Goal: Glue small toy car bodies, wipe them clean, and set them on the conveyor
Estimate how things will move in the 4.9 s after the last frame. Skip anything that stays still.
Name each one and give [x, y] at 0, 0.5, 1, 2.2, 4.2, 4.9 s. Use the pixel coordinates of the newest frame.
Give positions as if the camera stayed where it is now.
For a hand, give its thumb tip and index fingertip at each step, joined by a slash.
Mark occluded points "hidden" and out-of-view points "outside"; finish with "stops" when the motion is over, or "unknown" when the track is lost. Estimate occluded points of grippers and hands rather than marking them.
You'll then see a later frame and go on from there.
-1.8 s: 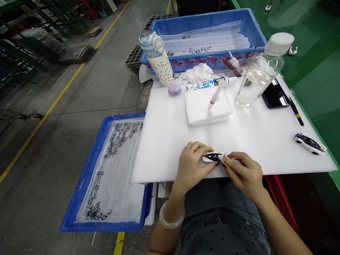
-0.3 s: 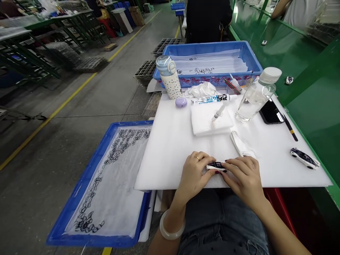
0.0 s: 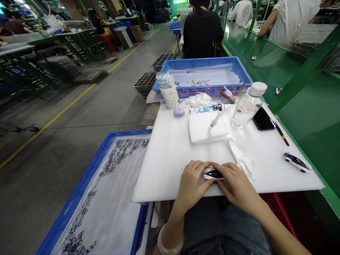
black and white toy car body: [214, 174] outside outside hidden hidden hidden
black and white toy car body: [296, 162] [296, 162] [243, 154] [218, 175] [220, 177] [214, 169]
glue syringe: [215, 121] [215, 121] [215, 121] [248, 159] [270, 130] [214, 117]
left hand: [213, 177]/[212, 165] [212, 175]/[212, 167] [208, 175]/[208, 157] [219, 181]/[218, 168] [221, 186]/[220, 171] [193, 193]/[194, 178]
right hand: [217, 179]/[209, 164] outside [249, 161]/[248, 148] [275, 158]/[238, 172] [281, 126]/[231, 143] unknown

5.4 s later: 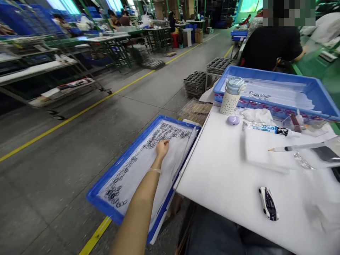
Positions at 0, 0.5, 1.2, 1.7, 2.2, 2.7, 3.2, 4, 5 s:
black and white toy car body: [268, 203] [268, 203] [268, 203] [268, 203] [268, 203] [268, 203] [272, 204] [276, 209] [282, 215]
white wiping tissue: hidden outside outside outside [299, 226] [339, 234] [287, 215] [286, 215] [330, 222]
left hand: [171, 138]/[170, 140] [168, 137]/[168, 139] [212, 175]/[216, 180] [242, 195]/[240, 188] [280, 223]/[270, 212] [288, 229]/[278, 218] [276, 214]/[279, 210] [267, 213]/[277, 195] [269, 215]/[268, 202]

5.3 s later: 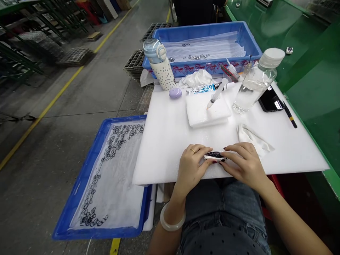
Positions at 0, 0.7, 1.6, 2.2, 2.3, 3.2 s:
black and white toy car body: [215, 157] [303, 143] outside hidden hidden hidden
black and white toy car body: outside outside [221, 159] [216, 154] [216, 152] [213, 148]
glue syringe: [217, 94] [217, 94] [217, 94] [221, 106] [224, 118] [241, 132]
left hand: [214, 158]/[213, 150] [211, 158]/[211, 148] [209, 163]/[211, 141] [219, 158]/[216, 143] [219, 154]/[215, 143] [216, 152]/[215, 143]
right hand: [222, 160]/[221, 155] [290, 147]/[303, 133] [224, 151]/[212, 149] [210, 110]/[206, 110] [217, 123]/[209, 123] [273, 112]/[240, 146]

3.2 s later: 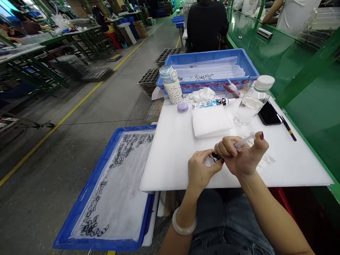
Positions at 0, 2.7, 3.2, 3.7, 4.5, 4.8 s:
glue syringe: [240, 143] [218, 117] stops
white wiping tissue: [266, 157] [253, 159] [271, 155] [274, 160] [280, 169] [241, 171]
right hand: [263, 127]/[239, 155] [244, 140]/[250, 144] [294, 142]/[293, 146] unknown

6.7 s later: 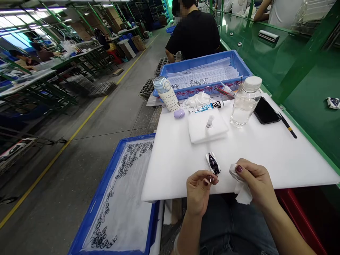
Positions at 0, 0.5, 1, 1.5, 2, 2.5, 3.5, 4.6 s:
white wiping tissue: [241, 186] [228, 163] [225, 162] [224, 162] [226, 162] [226, 163] [237, 144] [237, 146]
left hand: [209, 179]/[210, 174] [216, 168]/[218, 161] [212, 167]/[211, 156] [211, 168]/[210, 156] [215, 170]/[214, 156] [213, 169]/[214, 157] [212, 170]/[214, 162] [213, 168]/[215, 162]
right hand: [236, 165]/[234, 175] [221, 160]/[218, 162] [220, 162]/[219, 165] [220, 162]/[220, 166] [222, 163]/[220, 165] [221, 164]/[221, 166] [229, 157]/[228, 149] [221, 171]/[218, 167]

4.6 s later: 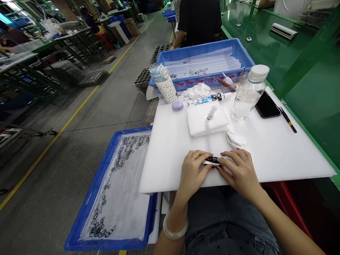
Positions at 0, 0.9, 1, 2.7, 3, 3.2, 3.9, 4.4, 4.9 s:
black and white toy car body: hidden hidden hidden outside outside outside outside [212, 164] [223, 167]
glue syringe: [211, 113] [211, 113] [211, 113] [211, 113] [211, 113] [211, 113] [211, 113] [211, 113] [230, 120]
left hand: [212, 162]/[214, 155] [203, 165]/[209, 144] [197, 166]/[201, 143] unknown
right hand: [221, 164]/[218, 161] [220, 165]/[218, 161] [220, 166]/[218, 161] outside unknown

